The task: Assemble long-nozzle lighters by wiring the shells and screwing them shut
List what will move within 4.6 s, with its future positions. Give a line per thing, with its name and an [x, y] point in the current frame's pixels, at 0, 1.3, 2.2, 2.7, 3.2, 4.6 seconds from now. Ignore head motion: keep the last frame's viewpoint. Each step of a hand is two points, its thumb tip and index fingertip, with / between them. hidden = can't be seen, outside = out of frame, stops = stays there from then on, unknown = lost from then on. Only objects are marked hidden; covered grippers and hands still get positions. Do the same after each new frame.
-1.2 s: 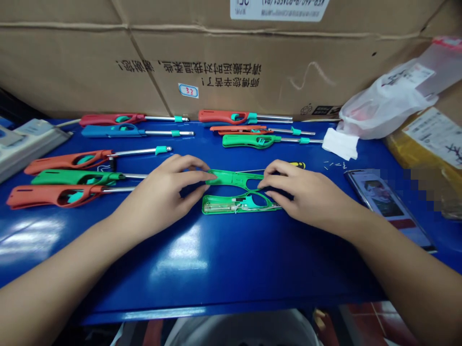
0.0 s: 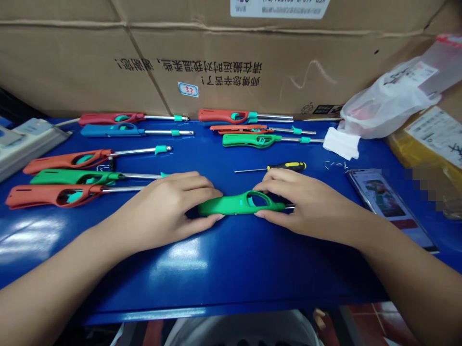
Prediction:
left hand: [221, 215]/[226, 202] [222, 216]/[224, 203] [218, 213]/[225, 199] [228, 212]/[226, 201] [219, 207]/[214, 207] [233, 216]/[244, 206]
right hand: [260, 211]/[254, 201] [261, 212]/[255, 203] [262, 212]/[256, 196] [262, 210]/[257, 204] [265, 201]/[264, 196] [255, 209]/[246, 202]

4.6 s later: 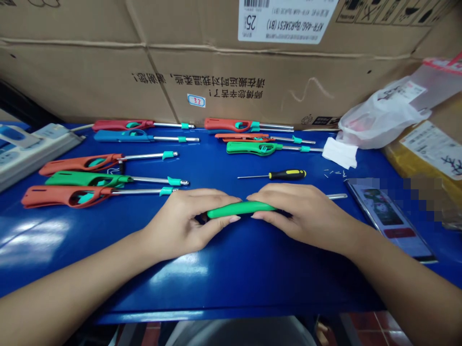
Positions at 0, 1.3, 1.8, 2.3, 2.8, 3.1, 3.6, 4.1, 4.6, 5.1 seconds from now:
green long-nozzle lighter body: [242, 210] [242, 201] [240, 198] [244, 201] [244, 202] [246, 207] [245, 210] [248, 206] [249, 200] [249, 204]
green lighter shell cover: [242, 206] [242, 198] [240, 195] [244, 198] [244, 199] [245, 203] [245, 205] [248, 202] [249, 196] [249, 200]
left hand: [237, 220]/[247, 210] [228, 208]/[232, 200] [234, 206]/[235, 193] [235, 207]/[237, 202] [235, 208]/[241, 193] [236, 215]/[241, 190] [241, 216]/[246, 208] [240, 214]/[245, 197] [236, 210]/[241, 193] [233, 212]/[247, 197]
right hand: [258, 213]/[249, 206] [262, 206]/[266, 205] [273, 197]/[265, 195] [264, 199]/[266, 204] [257, 214]/[254, 200] [258, 222]/[261, 207] [253, 213]/[256, 215] [254, 208]/[256, 208] [259, 205]/[257, 202] [256, 208]/[247, 200]

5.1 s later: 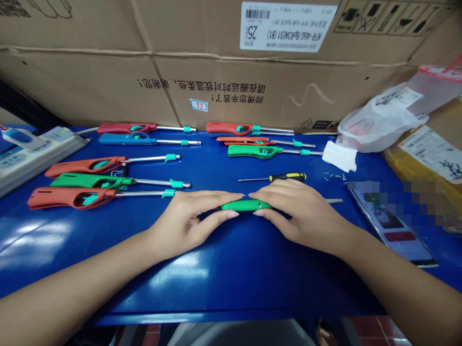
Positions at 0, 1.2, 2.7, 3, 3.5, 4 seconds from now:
green long-nozzle lighter body: [250, 207] [259, 214] [269, 215] stops
green lighter shell cover: [250, 203] [257, 211] [267, 212] stops
black and yellow screwdriver: [279, 177] [280, 176] [358, 136] [327, 140] [285, 165] [285, 167]
small metal screw: hidden hidden [304, 173] [260, 192] [230, 202] [233, 201]
left hand: [235, 214]/[248, 200] [235, 215]/[242, 200] [242, 225]/[250, 207] [245, 223]/[250, 197] [237, 212]/[240, 201] [236, 207]/[238, 209]
right hand: [257, 210]/[248, 203] [295, 181]/[289, 173] [358, 116]/[364, 126] [335, 103]/[334, 121] [302, 141]/[296, 149] [306, 142]/[297, 152]

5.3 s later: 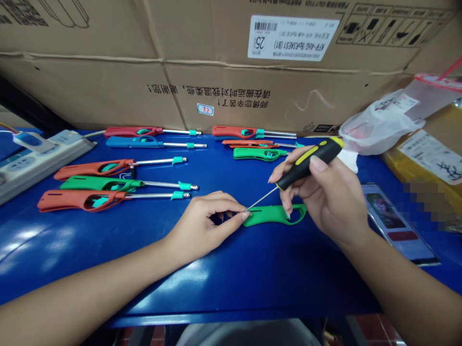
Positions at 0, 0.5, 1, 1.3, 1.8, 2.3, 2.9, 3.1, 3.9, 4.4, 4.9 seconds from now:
black and yellow screwdriver: [295, 174] [296, 182] [288, 187] [285, 187] [284, 188] [279, 190] [250, 187] [262, 184] [266, 185] [267, 192] [270, 187]
small metal screw: [248, 210] [249, 214] [246, 217] [244, 217] [244, 216] [245, 216] [243, 223] [245, 222] [250, 220] [250, 223] hidden
left hand: [248, 216]/[251, 218] [238, 204]/[246, 202] [239, 211]/[241, 208] [247, 226]/[252, 203] [249, 227]/[255, 209] stops
right hand: [309, 155]/[295, 163] [305, 173]/[289, 168] [292, 186]/[279, 174] [286, 187]/[275, 175] [286, 189]/[274, 176] [276, 191]/[269, 179] [259, 189]/[226, 152] [241, 192]/[238, 165] [245, 195]/[259, 164] [269, 186]/[235, 154] [256, 196]/[247, 166]

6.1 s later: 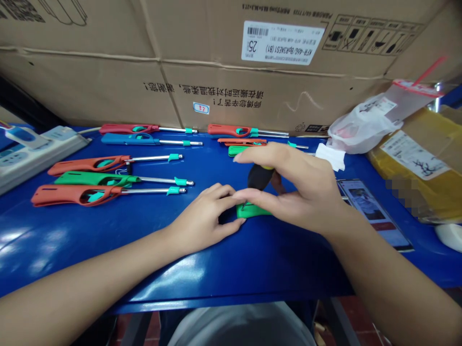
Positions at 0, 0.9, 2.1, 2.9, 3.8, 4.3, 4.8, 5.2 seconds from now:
green long-nozzle lighter body: [263, 211] [264, 210] [260, 210] [260, 210] [257, 213] [269, 207] [269, 206] [250, 206]
green lighter shell cover: [261, 210] [263, 208] [258, 208] [258, 209] [255, 211] [269, 204] [269, 203] [248, 203]
black and yellow screwdriver: [258, 180] [253, 180] [255, 179] [254, 180] [241, 187] [245, 187] [249, 184] [303, 144]
left hand: [243, 218]/[248, 207] [244, 218]/[249, 205] [243, 218]/[249, 207] [244, 219]/[250, 209] [246, 218]/[247, 209] [246, 218]/[251, 204] [246, 219]/[247, 212] [225, 214]/[229, 200]
right hand: [243, 190]/[235, 163] [250, 188]/[229, 151] [249, 187]/[232, 159] [250, 191]/[230, 165] [246, 190]/[218, 172] [245, 193]/[221, 165] [248, 193]/[226, 170] [295, 152]/[311, 147]

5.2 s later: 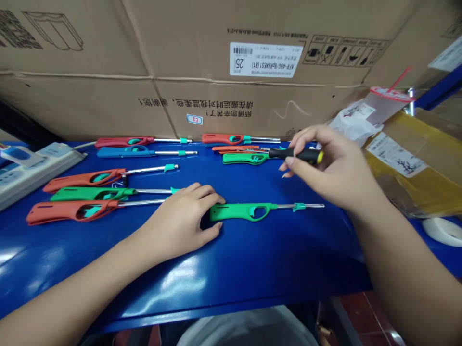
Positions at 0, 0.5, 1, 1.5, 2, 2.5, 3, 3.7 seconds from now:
green long-nozzle lighter body: [245, 212] [248, 208] [231, 190] [234, 200] [232, 203] [231, 203] [231, 198] [234, 198]
green lighter shell cover: [243, 210] [246, 205] [229, 187] [232, 201] [231, 205] [230, 205] [230, 201] [234, 200]
black and yellow screwdriver: [287, 154] [267, 177] stops
left hand: [220, 222]/[224, 207] [235, 213]/[235, 203] [217, 190]/[218, 198] [226, 193]/[219, 217] [233, 202]/[218, 221] [231, 201]/[217, 221] [230, 204]/[222, 212] [228, 204]/[234, 197]
right hand: [282, 160]/[296, 155] [273, 181]/[265, 176] [293, 191]/[288, 192] [271, 202]/[268, 204] [262, 204]/[271, 210] [261, 202]/[267, 210] [261, 199]/[256, 198] [263, 193]/[260, 194]

